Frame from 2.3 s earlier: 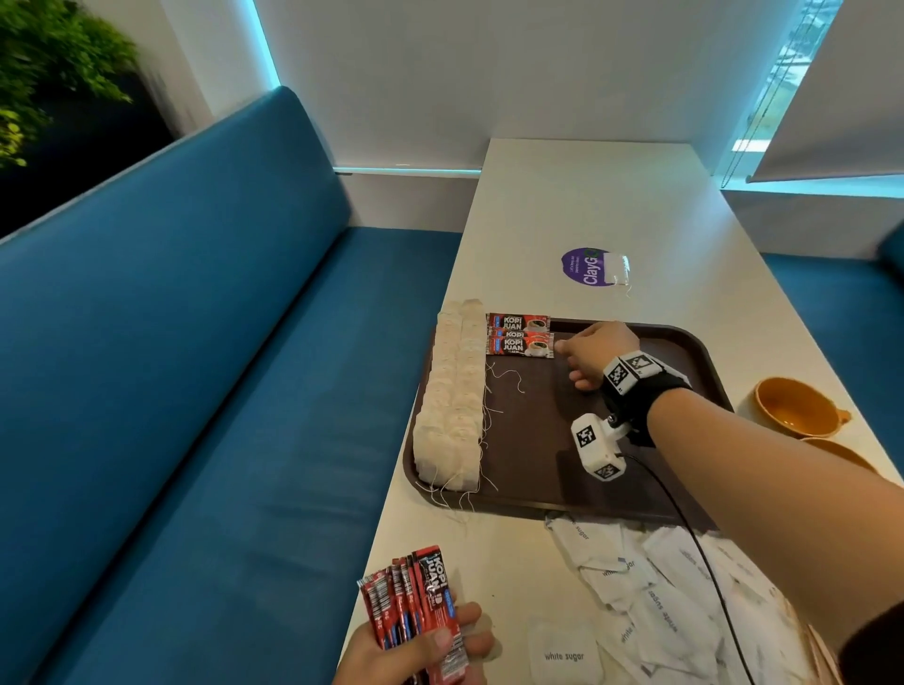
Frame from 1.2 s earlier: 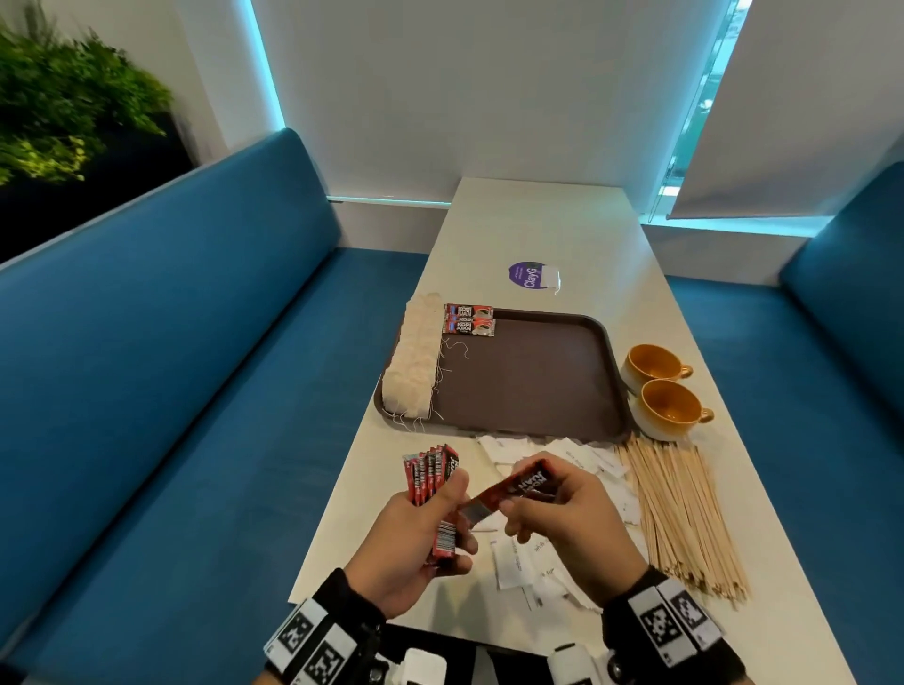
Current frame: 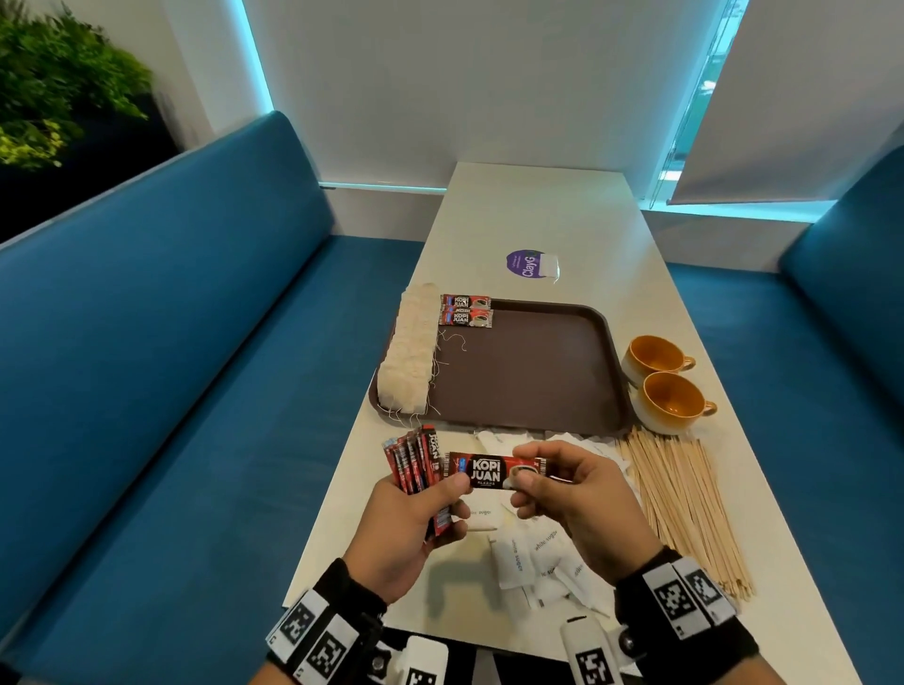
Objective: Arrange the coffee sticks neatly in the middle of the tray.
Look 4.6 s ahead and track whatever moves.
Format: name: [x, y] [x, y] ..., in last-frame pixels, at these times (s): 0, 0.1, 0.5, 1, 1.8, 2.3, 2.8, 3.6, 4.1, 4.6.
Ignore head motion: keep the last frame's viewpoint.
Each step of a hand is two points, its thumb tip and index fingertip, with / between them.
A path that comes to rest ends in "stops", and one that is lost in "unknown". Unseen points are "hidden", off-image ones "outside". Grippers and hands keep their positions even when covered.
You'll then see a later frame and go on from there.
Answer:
bunch of red coffee sticks: [421, 477] [409, 477] [385, 489] [387, 490] [386, 484] [404, 470] [433, 516] [462, 525] [441, 499] [395, 484]
red Kopi Juan coffee stick: [496, 470] [493, 452] [488, 331] [468, 325] stops
red Kopi Juan coffee stick: hidden hidden hidden hidden hidden hidden [504, 511] [545, 540] [496, 477] [479, 456]
left hand: [467, 479]/[466, 477] [451, 471]/[453, 473] [411, 507]/[424, 484] [407, 511]/[419, 491] [415, 504]/[422, 485] [432, 479]/[435, 474] [469, 509]/[477, 495] [526, 578]/[498, 532] [512, 522]/[475, 499] [439, 466]/[432, 478]
right hand: [521, 481]/[518, 457] [525, 462]/[517, 439] [503, 336]/[510, 326] [478, 325]/[489, 319] [483, 314]/[501, 312] [481, 396]/[481, 387] [538, 510]/[533, 492] [548, 506]/[544, 466] [514, 501]/[511, 491] [507, 469]/[503, 445]

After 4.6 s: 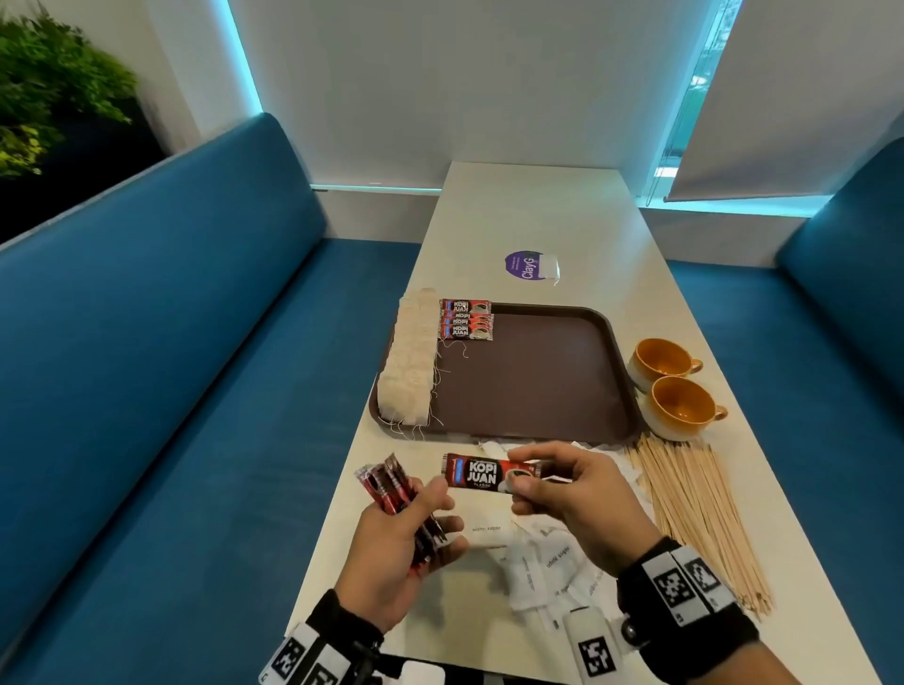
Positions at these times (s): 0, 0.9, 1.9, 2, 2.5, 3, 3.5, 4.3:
bunch of red coffee sticks: [401, 506] [374, 501] [387, 490] [398, 498] [423, 546] [416, 529] [396, 529] [384, 515]
red Kopi Juan coffee stick: [489, 473] [465, 341] stops
red Kopi Juan coffee stick: hidden hidden hidden hidden [509, 544] [506, 529] [504, 485] [464, 347]
left hand: [446, 486]/[439, 498] [406, 506]/[414, 492] [423, 505]/[424, 484] [433, 504]/[437, 486] [490, 562]/[455, 550] [486, 553]/[454, 526] [419, 521]/[441, 507] [418, 528]/[431, 515]
right hand: [518, 486]/[513, 461] [477, 341]/[488, 336] [475, 400]/[478, 397] [472, 442]/[474, 428] [536, 564]/[533, 544] [548, 528]/[548, 507] [537, 492]/[537, 469] [480, 346]/[480, 339]

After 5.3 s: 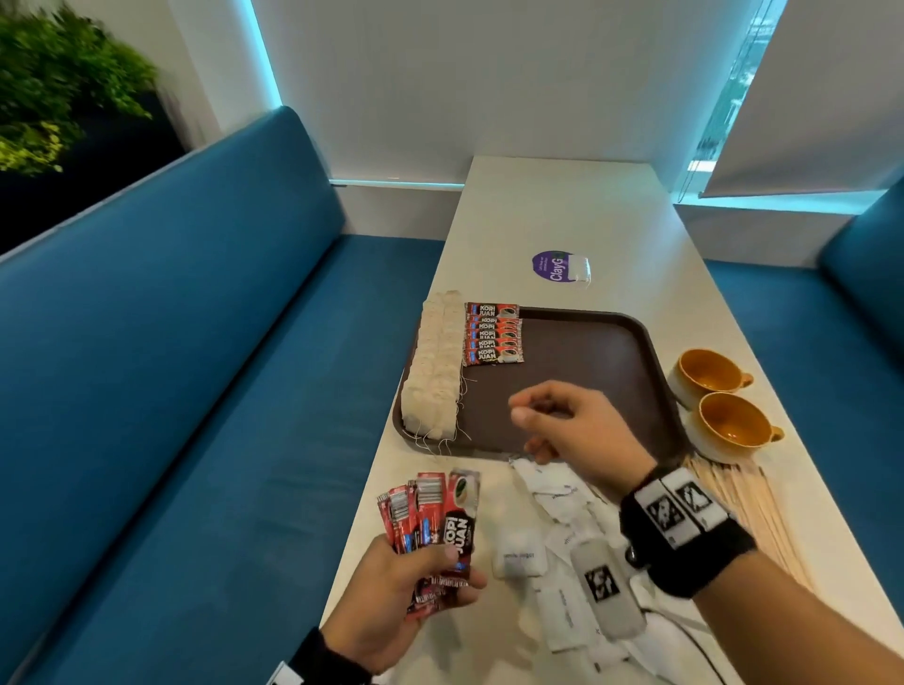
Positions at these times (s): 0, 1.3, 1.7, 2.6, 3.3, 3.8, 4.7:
bunch of red coffee sticks: [431, 534] [436, 569] [414, 558] [416, 549] [415, 542] [442, 560] [449, 566]
red Kopi Juan coffee stick: hidden [552, 526] [531, 383] [493, 365] stops
red Kopi Juan coffee stick: hidden hidden hidden hidden [450, 527] [527, 576] [582, 587]
left hand: [465, 562]/[472, 535] [454, 538]/[470, 520] [442, 538]/[456, 544] [454, 543]/[457, 545] [453, 565]/[461, 545] [492, 553]/[502, 552] [524, 582]/[486, 577]
right hand: [516, 415]/[515, 408] [595, 539]/[591, 514] [558, 399]/[564, 383] [497, 369]/[502, 362] [504, 408]/[503, 398] [562, 571]/[560, 551] [594, 591]/[598, 544]

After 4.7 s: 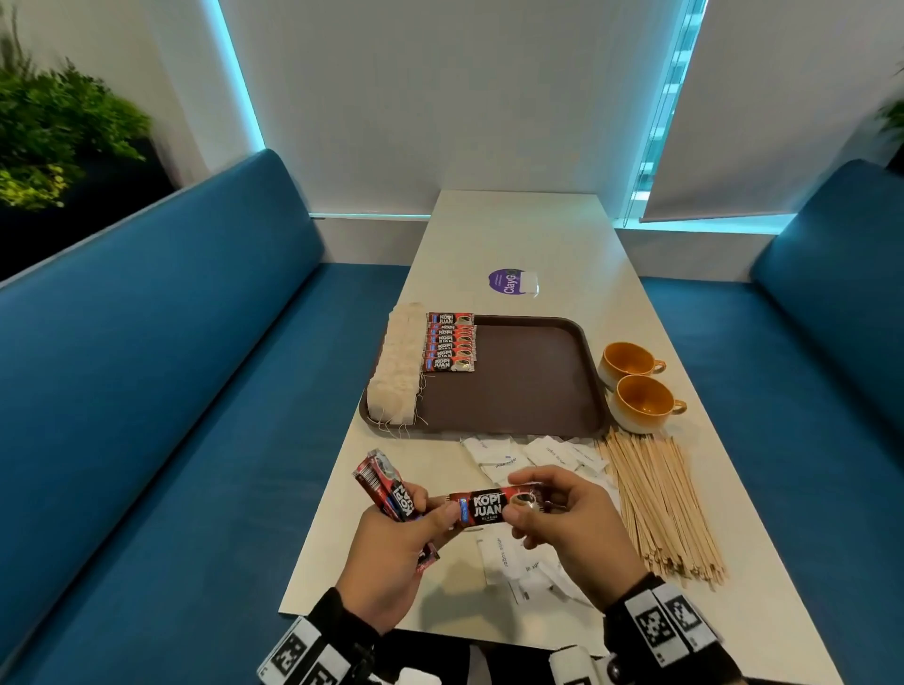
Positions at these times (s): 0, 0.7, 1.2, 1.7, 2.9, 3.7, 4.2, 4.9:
bunch of red coffee sticks: [394, 501] [373, 515] [365, 511] [366, 499] [410, 503] [425, 512] [402, 501] [368, 501]
red Kopi Juan coffee stick: [494, 506] [482, 404] [450, 371] stops
red Kopi Juan coffee stick: hidden hidden hidden hidden [474, 509] [489, 485] [472, 454] [449, 377]
left hand: [454, 511]/[424, 510] [384, 469]/[386, 444] [352, 462]/[385, 468] [385, 489]/[392, 468] [466, 520]/[451, 514] [469, 482]/[466, 486] [423, 478]/[428, 473] [385, 498]/[403, 478]
right hand: [510, 516]/[513, 480] [510, 412]/[505, 395] [469, 370]/[469, 362] [464, 375]/[470, 365] [497, 481]/[492, 470] [531, 489]/[525, 468] [510, 463]/[506, 443] [468, 379]/[469, 371]

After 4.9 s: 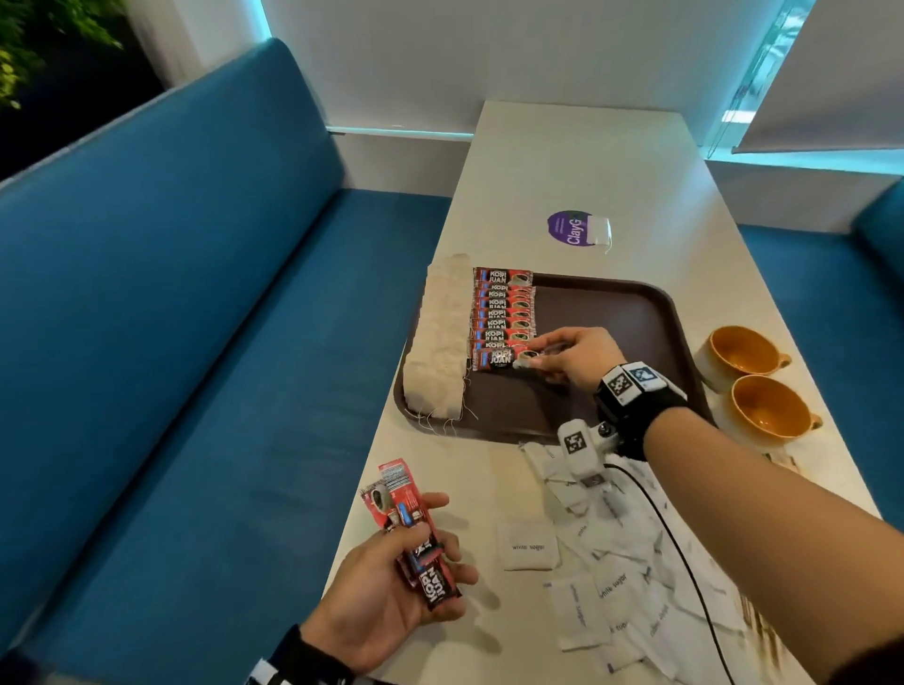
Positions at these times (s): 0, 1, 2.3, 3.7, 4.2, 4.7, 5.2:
bunch of red coffee sticks: [411, 534] [437, 524] [474, 547] [416, 543] [417, 538] hidden hidden
red Kopi Juan coffee stick: hidden hidden [552, 540] [501, 372] stops
red Kopi Juan coffee stick: hidden hidden hidden hidden hidden [512, 565] [620, 592]
red Kopi Juan coffee stick: hidden hidden hidden hidden hidden [440, 546] [479, 548]
left hand: [432, 532]/[456, 504] [470, 550]/[482, 527] [538, 573]/[527, 551] [434, 553]/[448, 530] [434, 566]/[450, 533] [482, 562]/[492, 544] [517, 557]/[526, 554]
right hand: [532, 365]/[533, 353] [517, 394]/[519, 393] [627, 584]/[622, 570] [520, 385]/[524, 374] [530, 366]/[538, 367] [553, 534]/[550, 489] [627, 573]/[634, 561]

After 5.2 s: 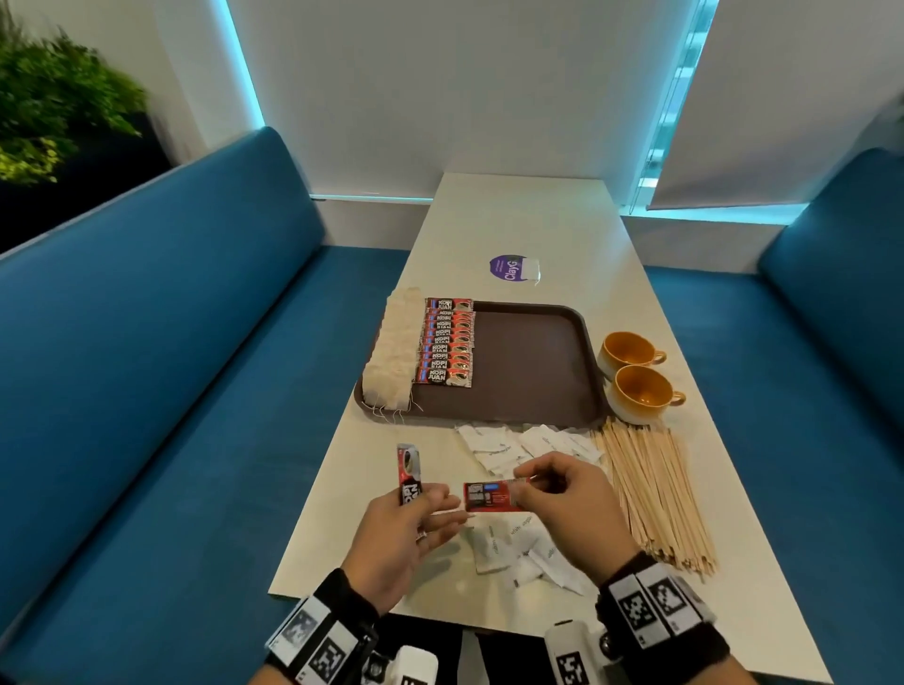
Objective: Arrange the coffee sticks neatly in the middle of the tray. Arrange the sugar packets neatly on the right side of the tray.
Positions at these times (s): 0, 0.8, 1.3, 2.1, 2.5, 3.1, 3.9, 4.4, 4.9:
red Kopi Juan coffee stick: [501, 496] [477, 490] [484, 531] [475, 380] [442, 381] stops
red Kopi Juan coffee stick: [410, 487] [411, 483] [417, 481] [368, 465] [380, 421] [428, 394] [439, 392] stops
left hand: [437, 491]/[447, 493] [455, 515]/[455, 496] [451, 491]/[451, 501] [369, 489]/[386, 473] [360, 441]/[352, 434] [404, 399]/[386, 395] [425, 422]/[428, 396] [442, 419]/[450, 390] [581, 544]/[600, 462]
right hand: [511, 488]/[516, 478] [506, 481]/[511, 454] [455, 508]/[459, 459] [493, 387]/[497, 370] [453, 383]/[462, 371] [447, 359]/[452, 369] [453, 397]/[466, 387] [478, 359]/[491, 368] [619, 488]/[612, 481]

